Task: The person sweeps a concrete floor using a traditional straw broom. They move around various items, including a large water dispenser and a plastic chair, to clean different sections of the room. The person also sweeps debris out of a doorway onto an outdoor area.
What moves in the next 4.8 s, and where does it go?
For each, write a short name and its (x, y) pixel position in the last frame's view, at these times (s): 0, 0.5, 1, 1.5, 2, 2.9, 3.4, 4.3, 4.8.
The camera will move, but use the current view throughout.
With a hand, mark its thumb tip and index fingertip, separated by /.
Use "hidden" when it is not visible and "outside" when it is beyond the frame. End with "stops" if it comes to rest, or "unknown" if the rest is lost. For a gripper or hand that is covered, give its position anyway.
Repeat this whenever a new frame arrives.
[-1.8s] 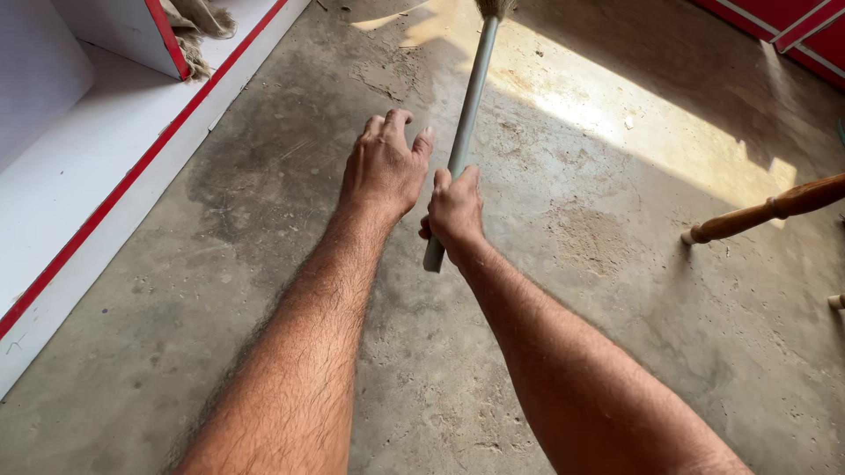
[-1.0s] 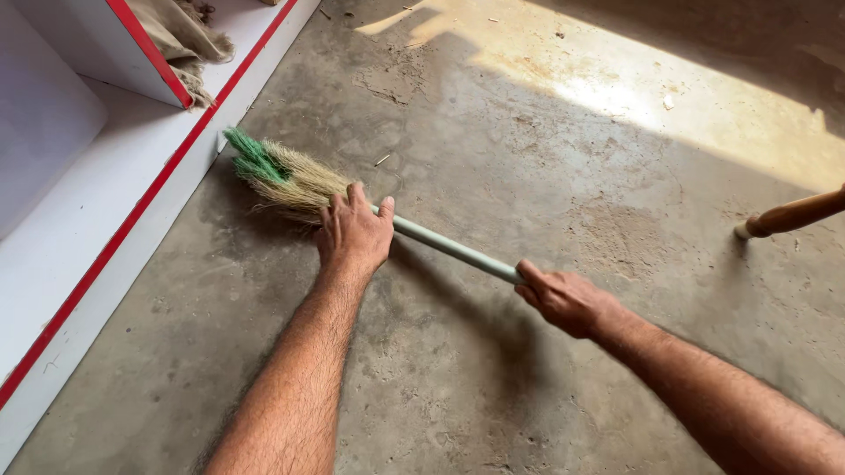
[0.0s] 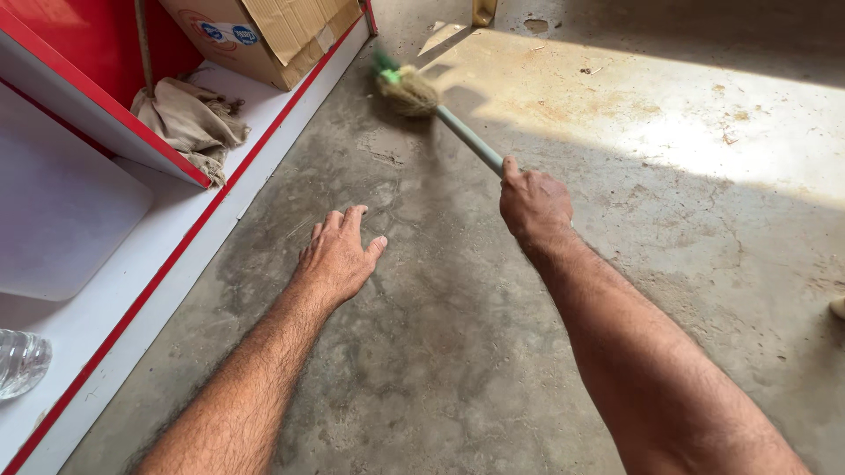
straw broom with pale blue handle and green tip: (457, 125) (364, 247) (417, 101) (473, 65) (561, 88) (638, 86) (628, 98) (689, 230) (665, 41)
left hand: (381, 242)/(359, 209) (386, 171)/(360, 143) (422, 129)/(399, 115) (455, 123)/(437, 108) (434, 154)/(422, 133) (499, 171)/(492, 146) (558, 128)/(547, 104) (601, 135)/(595, 116) (513, 57)/(500, 59)
right hand: (510, 183)/(508, 159) (482, 236)/(454, 219) (519, 158)/(507, 139) (550, 137)/(561, 133) (630, 146)/(647, 149) (719, 159)/(741, 195) (672, 167)/(695, 195) (556, 252)/(595, 272) (574, 118)/(618, 113)

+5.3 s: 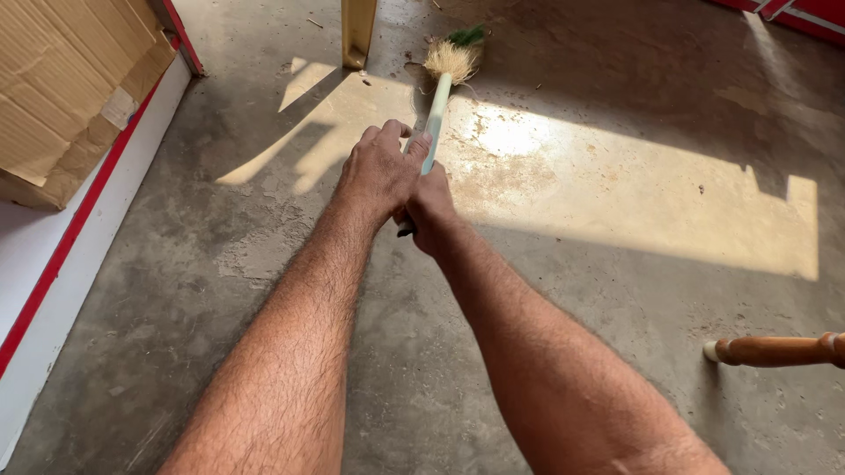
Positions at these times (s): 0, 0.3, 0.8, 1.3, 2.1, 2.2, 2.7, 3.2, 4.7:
straw broom with pale blue handle and green tip: (438, 106) (496, 135) (452, 219) (502, 157) (489, 137) (492, 137) (480, 141) (499, 140) (591, 103)
left hand: (422, 137)/(402, 139) (414, 146)/(386, 143) (426, 146)/(397, 140) (424, 144)/(392, 138) (426, 213)/(410, 184) (434, 221)/(420, 188) (439, 223)/(431, 188) (390, 200)/(374, 177) (598, 171)/(600, 127)
right hand: (397, 162)/(392, 176) (432, 254)/(470, 230) (395, 304)/(395, 304) (430, 263)/(457, 253) (478, 200)/(496, 208) (482, 199)/(503, 200) (458, 197)/(489, 183) (470, 199)/(498, 187) (574, 199)/(588, 189)

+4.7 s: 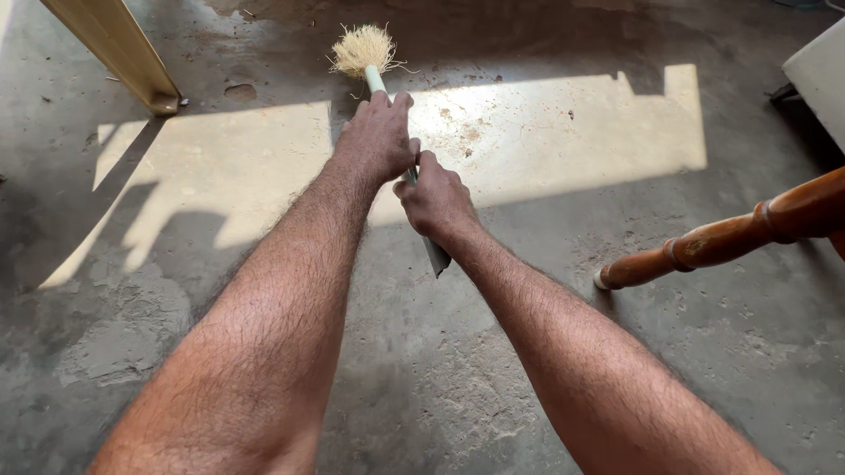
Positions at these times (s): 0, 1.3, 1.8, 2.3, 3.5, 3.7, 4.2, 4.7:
straw broom with pale blue handle and green tip: (378, 87) (583, 209) (482, 107) (313, 63) (310, 122) (339, 227) (321, 69) (355, 101)
left hand: (416, 150)/(403, 105) (394, 153)/(384, 136) (351, 139)/(337, 128) (342, 101)/(331, 93) (304, 120)/(281, 107) (306, 130)/(287, 119) (308, 138)/(291, 126) (319, 143)/(304, 134)
right hand: (401, 186)/(420, 168) (510, 221)/(524, 233) (401, 176)/(397, 188) (320, 134)/(311, 156) (411, 183)/(438, 206) (443, 228)/(471, 232) (400, 121)/(434, 144) (429, 141)/(460, 153)

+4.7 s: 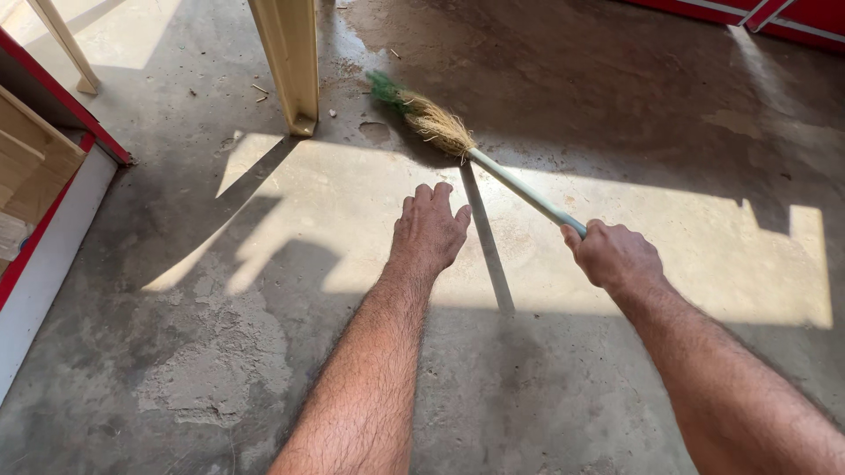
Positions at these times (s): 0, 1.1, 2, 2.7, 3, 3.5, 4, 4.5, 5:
straw broom with pale blue handle and green tip: (495, 169) (586, 71) (634, 110) (642, 89) (844, 163) (802, 208) outside outside (737, 169)
left hand: (467, 211)/(446, 193) (523, 185)/(502, 164) (595, 168)/(567, 147) (657, 145)/(631, 127) (703, 135)/(680, 110) (745, 193)/(736, 171) (737, 186)/(729, 166) (748, 208)/(737, 193) (702, 176)/(690, 163)
right hand: (567, 233)/(591, 251) (597, 179)/(602, 189) (585, 180)/(613, 176) (623, 153)/(609, 153) (711, 165)/(745, 172) (735, 221)/(729, 227) (815, 347)/(813, 351) (772, 278)/(797, 284) (702, 218)/(718, 217)

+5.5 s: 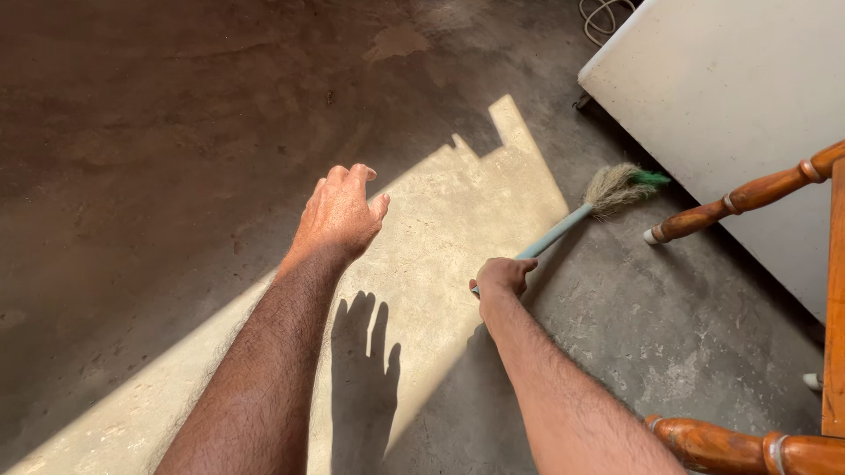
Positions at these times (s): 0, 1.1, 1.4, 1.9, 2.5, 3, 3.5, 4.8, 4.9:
straw broom with pale blue handle and green tip: (570, 220) (102, 145) (323, 76) (64, 69) (329, 24) (325, 46) (312, 15) (494, 55) (506, 134)
left hand: (384, 200)/(368, 180) (268, 148)/(243, 131) (248, 127)/(222, 111) (203, 158)/(176, 137) (203, 155)/(174, 134) (275, 54)/(248, 36) (276, 41)/(252, 19) (407, 57)/(382, 34) (422, 75)/(400, 51)
right hand: (501, 267)/(530, 264) (209, 274)/(236, 225) (336, 213)/(362, 180) (211, 217)/(201, 171) (319, 117)/(341, 118) (284, 127)/(302, 138) (283, 77)/(299, 83) (448, 130)/(473, 120) (459, 161)/(468, 170)

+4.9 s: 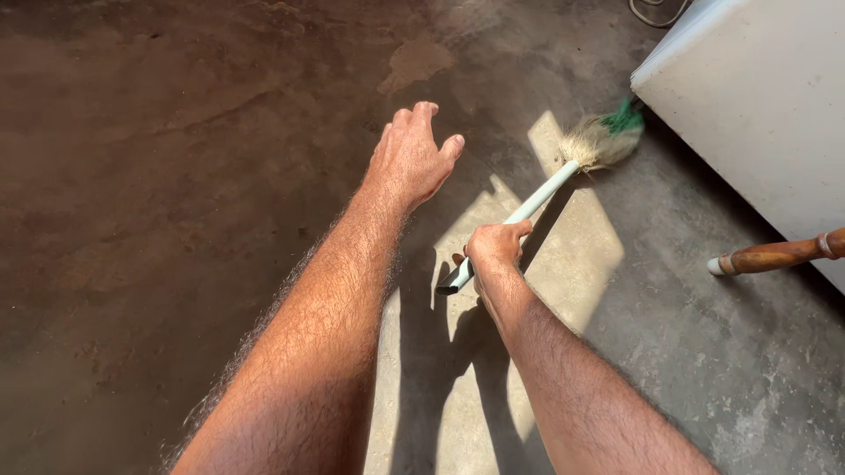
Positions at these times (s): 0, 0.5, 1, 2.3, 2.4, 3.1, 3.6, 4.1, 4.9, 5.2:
straw broom with pale blue handle and green tip: (552, 185) (270, 51) (460, 55) (423, 36) (495, 72) (557, 119) (534, 118) (682, 198) (754, 225) (663, 139)
left hand: (457, 140)/(427, 106) (320, 113)/(279, 85) (342, 133)/(310, 107) (387, 123)/(356, 91) (414, 131)/(388, 97) (507, 107)/(480, 87) (532, 87)/(511, 71) (606, 184)/(593, 175) (596, 178)/(591, 158) (606, 176)/(599, 156)
right hand: (498, 219)/(507, 222) (335, 180)/(349, 148) (442, 149)/(456, 141) (428, 150)/(441, 143) (456, 150)/(459, 164) (455, 96)/(421, 104) (451, 155)/(427, 162) (611, 213)/(593, 217) (715, 225)/(703, 229) (665, 197)/(673, 200)

